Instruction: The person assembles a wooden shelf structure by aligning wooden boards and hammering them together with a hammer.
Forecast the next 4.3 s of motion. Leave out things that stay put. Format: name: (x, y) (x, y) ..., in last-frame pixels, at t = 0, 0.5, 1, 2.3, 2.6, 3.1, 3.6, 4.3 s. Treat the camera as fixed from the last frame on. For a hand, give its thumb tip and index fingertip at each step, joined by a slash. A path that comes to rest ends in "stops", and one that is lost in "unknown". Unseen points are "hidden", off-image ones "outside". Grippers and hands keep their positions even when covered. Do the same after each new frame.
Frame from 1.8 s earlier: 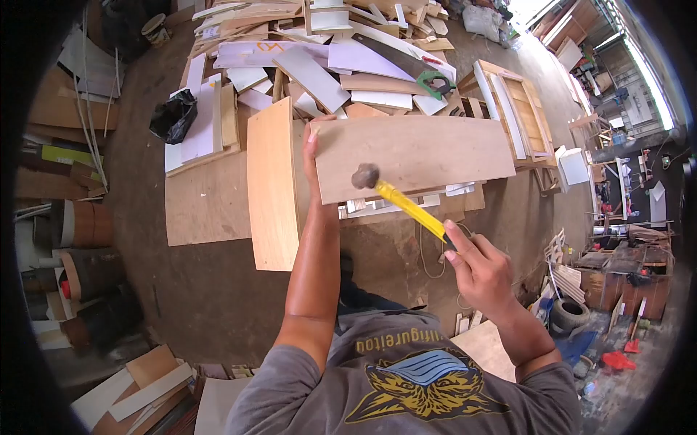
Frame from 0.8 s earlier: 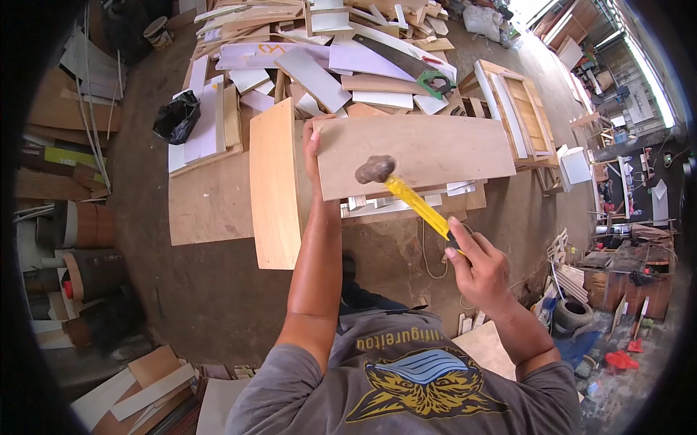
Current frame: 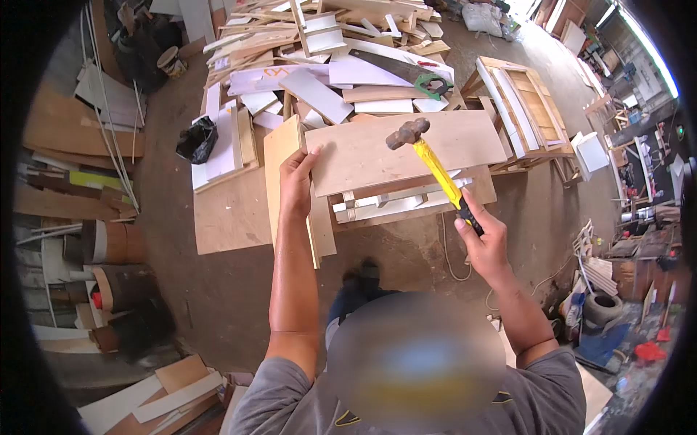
yellow-handled hammer: (435, 167) (518, 148) (493, 153) (464, 164) (464, 164) (464, 164) (464, 164) (459, 159)
small metal nail: hidden hidden hidden hidden hidden hidden (484, 105) (462, 97)
left hand: (317, 148)/(322, 147) (329, 143)/(305, 127) (400, 130)/(367, 110) (441, 122)/(413, 107) (445, 119)/(414, 107) (443, 121)/(415, 106) (484, 100)/(483, 91) (463, 97)/(456, 94)
right hand: (457, 222)/(465, 189) (510, 201)/(512, 185) (495, 178)/(496, 178) (452, 150)/(451, 141) (447, 157)/(445, 156) (445, 156)/(442, 154) (479, 104)/(479, 108) (463, 168)/(466, 160)

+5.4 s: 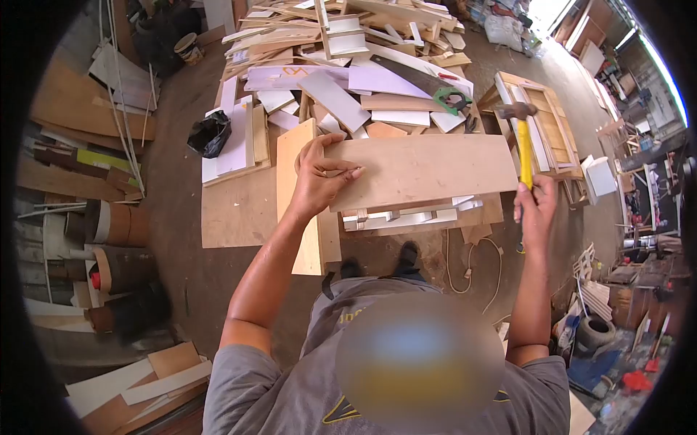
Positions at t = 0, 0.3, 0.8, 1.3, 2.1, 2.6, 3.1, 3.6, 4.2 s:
yellow-handled hammer: (525, 151) (465, 167) (431, 178) (434, 181) (425, 184) (412, 184) (403, 184) (406, 182) (409, 184)
left hand: (357, 176)/(355, 164) (359, 174)/(355, 165) (357, 173)/(354, 165) (355, 170)/(352, 162) (354, 171)/(351, 165) (354, 173)/(351, 165) (353, 174)/(352, 166) (353, 175)/(352, 167) (334, 148)/(332, 134)
right hand: (520, 184)/(526, 181) (472, 202)/(475, 193) (448, 212)/(452, 203) (447, 216)/(451, 206) (442, 218)/(447, 206) (434, 217)/(439, 198) (427, 216)/(427, 190) (429, 215)/(430, 188) (435, 216)/(435, 189)

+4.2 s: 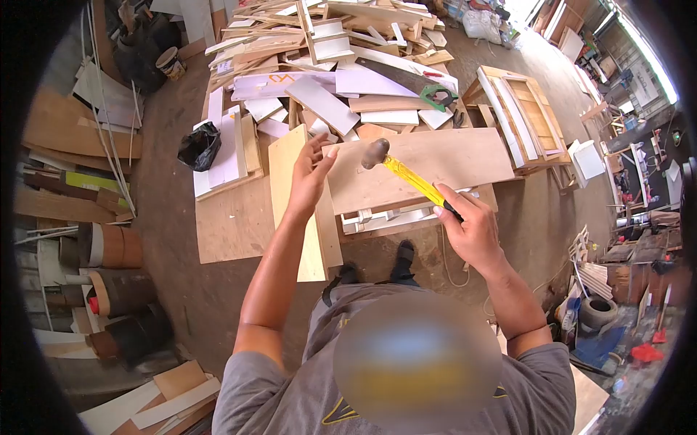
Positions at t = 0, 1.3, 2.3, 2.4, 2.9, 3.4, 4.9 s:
yellow-handled hammer: (413, 181) (395, 176) (400, 175) (394, 183) (393, 182) (393, 182) (395, 199)
left hand: (333, 151)/(328, 138) (345, 154)/(345, 157) (345, 153)/(345, 158) (346, 154)/(347, 158) stops
right hand: (439, 209)/(438, 184) (435, 202)/(420, 171) (432, 211)/(424, 179) (429, 213)/(418, 184) (430, 212)/(417, 184) (427, 216)/(415, 187) (424, 234)/(420, 203)

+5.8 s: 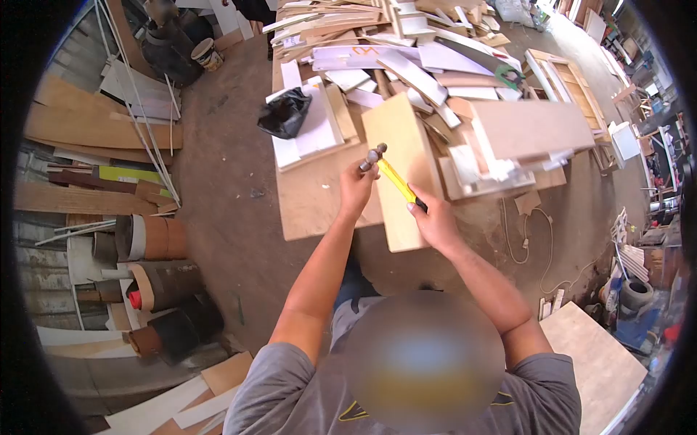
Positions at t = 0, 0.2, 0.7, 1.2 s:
yellow-handled hammer: (394, 179) (340, 149) (305, 118) (309, 121)
left hand: (374, 170)/(374, 163) (323, 149)/(322, 140) (278, 123)/(278, 121) (283, 123)/(280, 126)
right hand: (410, 206)/(412, 185) (350, 171)/(355, 155) (308, 130)/(313, 120) (313, 133)/(318, 123)

